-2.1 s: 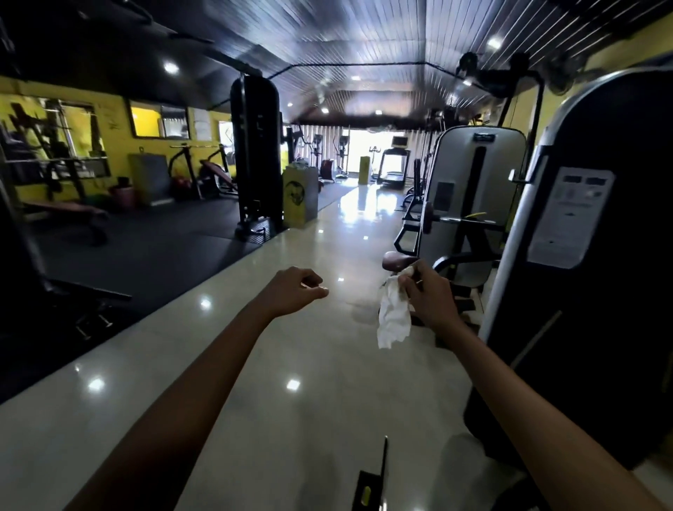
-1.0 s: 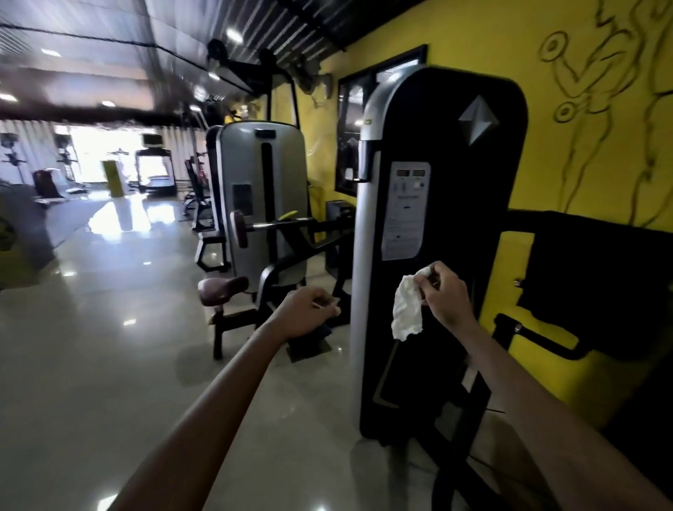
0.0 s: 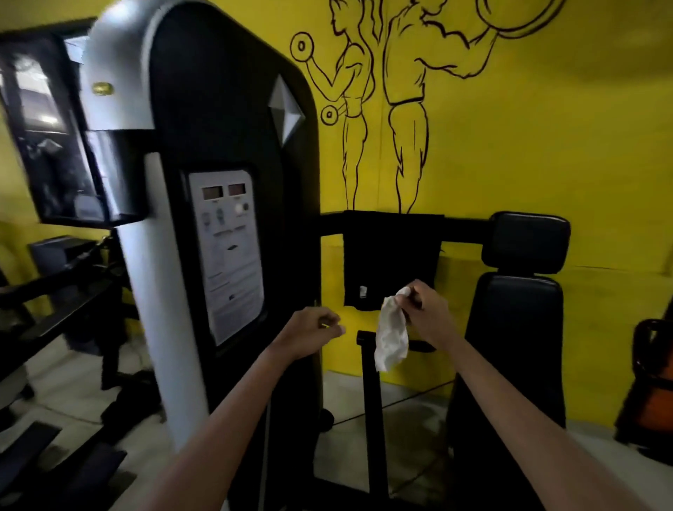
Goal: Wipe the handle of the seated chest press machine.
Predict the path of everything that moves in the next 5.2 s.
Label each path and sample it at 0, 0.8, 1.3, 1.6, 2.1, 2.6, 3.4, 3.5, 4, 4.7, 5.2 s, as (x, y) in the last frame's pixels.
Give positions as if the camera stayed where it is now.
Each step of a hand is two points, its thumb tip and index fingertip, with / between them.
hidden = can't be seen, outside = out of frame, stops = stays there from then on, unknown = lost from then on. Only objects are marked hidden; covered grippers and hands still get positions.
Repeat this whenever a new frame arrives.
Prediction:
white cleaning wipe: (391, 333) (391, 267) (388, 262) (390, 267) (392, 266) (389, 259) (388, 265) (382, 266) (384, 268) (384, 261) (387, 262)
left hand: (344, 324)/(340, 317) (387, 250)/(384, 254) (382, 244)/(379, 254) (380, 244)/(382, 251) (389, 245)/(382, 253) (367, 249)/(367, 256) (374, 266)/(376, 260) (376, 264)/(377, 259) (375, 262)/(375, 254) (378, 261)/(378, 255) (375, 260)/(380, 254)
right hand: (402, 296)/(402, 300) (393, 243)/(396, 246) (395, 250)/(395, 255) (392, 255)/(393, 258) (391, 260)/(394, 258) (414, 259)/(413, 262) (396, 251)/(398, 245) (384, 258)/(386, 252) (393, 254)/(396, 256) (389, 257)/(388, 256) (397, 259)/(391, 256)

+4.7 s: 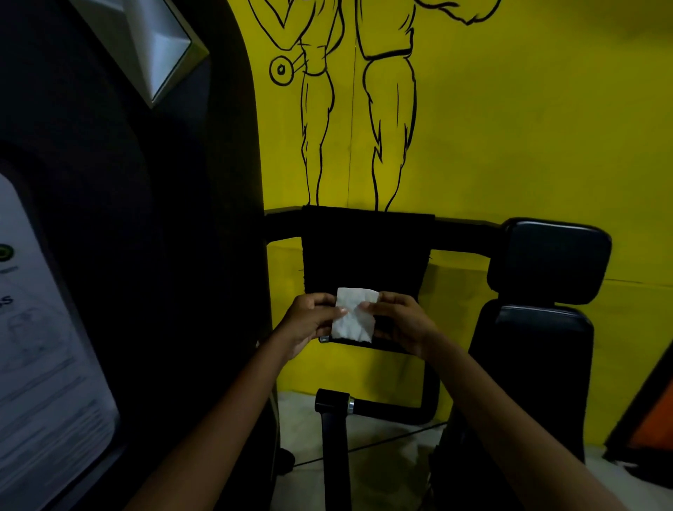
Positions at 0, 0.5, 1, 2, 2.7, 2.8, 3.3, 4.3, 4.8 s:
left hand: (344, 313)/(345, 302) (340, 311)/(348, 303) (348, 321)/(349, 309) (339, 401)/(334, 390) (346, 414)/(339, 392) (347, 415)/(340, 392) (340, 444)/(335, 392) (339, 456)/(338, 393) (338, 452)/(337, 395)
right hand: (364, 309)/(361, 307) (376, 311)/(367, 310) (363, 325)/(368, 310) (358, 323)/(355, 317) (352, 338)/(352, 328) (361, 339)/(360, 329) (335, 343)/(336, 329) (344, 331)/(339, 332) (363, 332)/(359, 334)

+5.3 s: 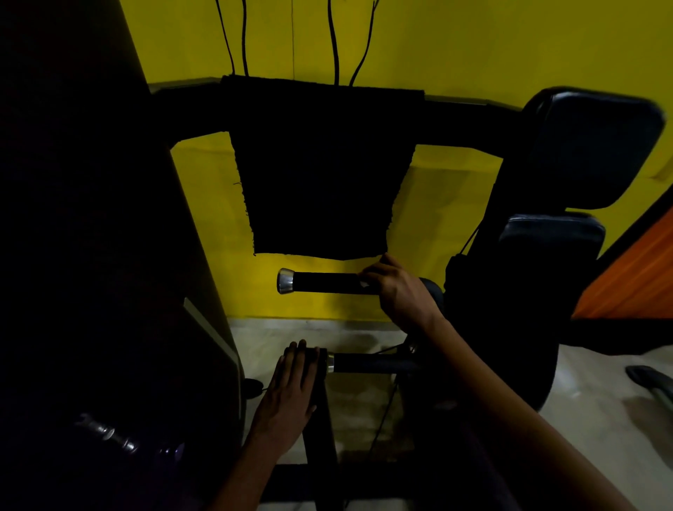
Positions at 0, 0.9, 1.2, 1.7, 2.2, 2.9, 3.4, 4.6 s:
white cleaning wipe: hidden (417, 285) hidden hidden hidden (363, 284) (424, 287) hidden
left hand: (317, 434)/(314, 347) (316, 430)/(314, 351) (316, 429)/(313, 352) (319, 442)/(311, 363) (322, 432)/(312, 350) (317, 434)/(312, 351) (318, 426)/(312, 353) (321, 437)/(313, 361)
right hand: (373, 278)/(366, 285) (424, 295)/(417, 282) (443, 301)/(439, 288) (377, 281)/(367, 278) (300, 289)/(293, 278) (369, 293)/(367, 286) (426, 300)/(424, 292) (297, 265)/(290, 255)

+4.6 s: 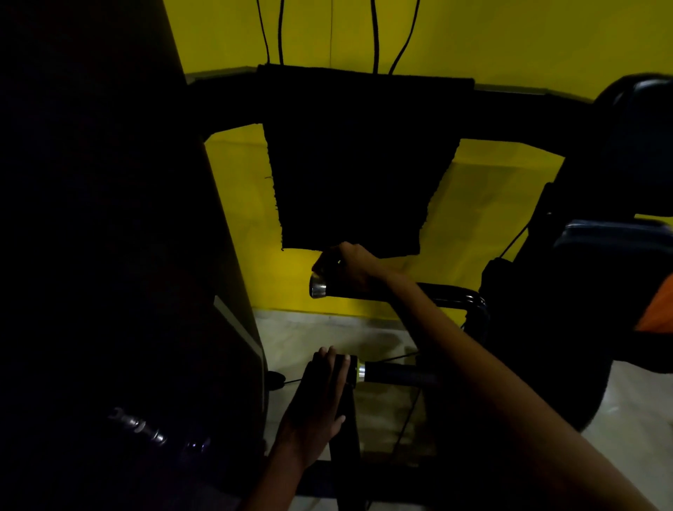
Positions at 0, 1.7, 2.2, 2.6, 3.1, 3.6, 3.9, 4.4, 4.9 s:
white cleaning wipe: hidden hidden hidden hidden (447, 292) (480, 325) (466, 364) (460, 370) (455, 377)

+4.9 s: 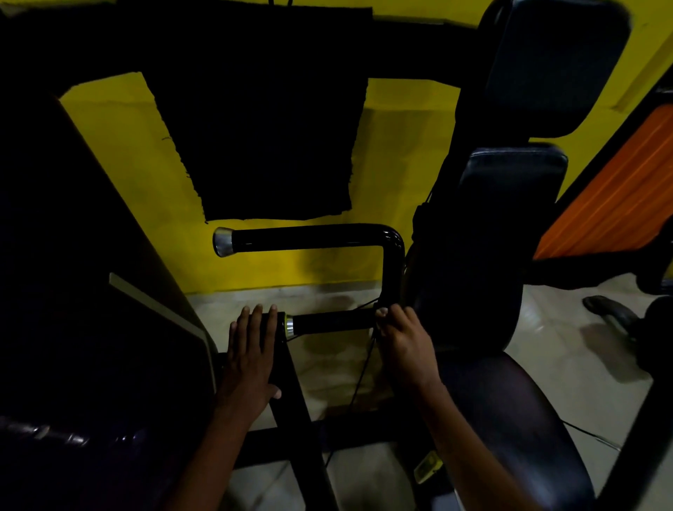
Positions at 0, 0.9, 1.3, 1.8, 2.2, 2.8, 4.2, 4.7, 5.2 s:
white cleaning wipe: (382, 314) (401, 303) (402, 303) (403, 304) (383, 245) hidden hidden hidden hidden
right hand: (380, 331)/(380, 314) (398, 310)/(402, 290) (405, 250)/(408, 230) (404, 308)/(404, 291) (390, 260)/(393, 244) (372, 344)/(370, 327) (368, 327)/(368, 315) (323, 310)/(323, 303) (329, 294)/(326, 283)

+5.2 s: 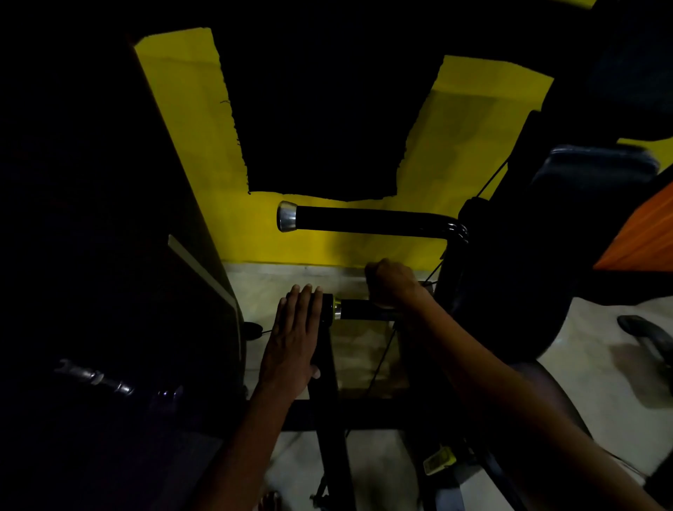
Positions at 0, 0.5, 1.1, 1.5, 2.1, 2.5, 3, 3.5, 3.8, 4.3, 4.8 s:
white cleaning wipe: hidden hidden hidden hidden (346, 312) (422, 314) (347, 308) hidden hidden hidden (489, 125)
left hand: (318, 405)/(312, 302) (317, 407)/(309, 305) (319, 402)/(309, 301) (337, 337)/(318, 290) (322, 322)/(315, 288) (321, 321)/(315, 288) (320, 321)/(315, 288) (321, 324)/(316, 292) (320, 326)/(316, 291) (324, 342)/(321, 311) (384, 166)/(372, 141)
right hand: (379, 283)/(375, 270) (391, 287)/(390, 278) (339, 285)/(339, 277) (426, 321)/(434, 290) (344, 329)/(353, 312) (413, 317)/(424, 311) (340, 320)/(347, 311) (410, 314)/(409, 297) (381, 321)/(381, 303) (364, 297)/(362, 291) (499, 119)/(506, 109)

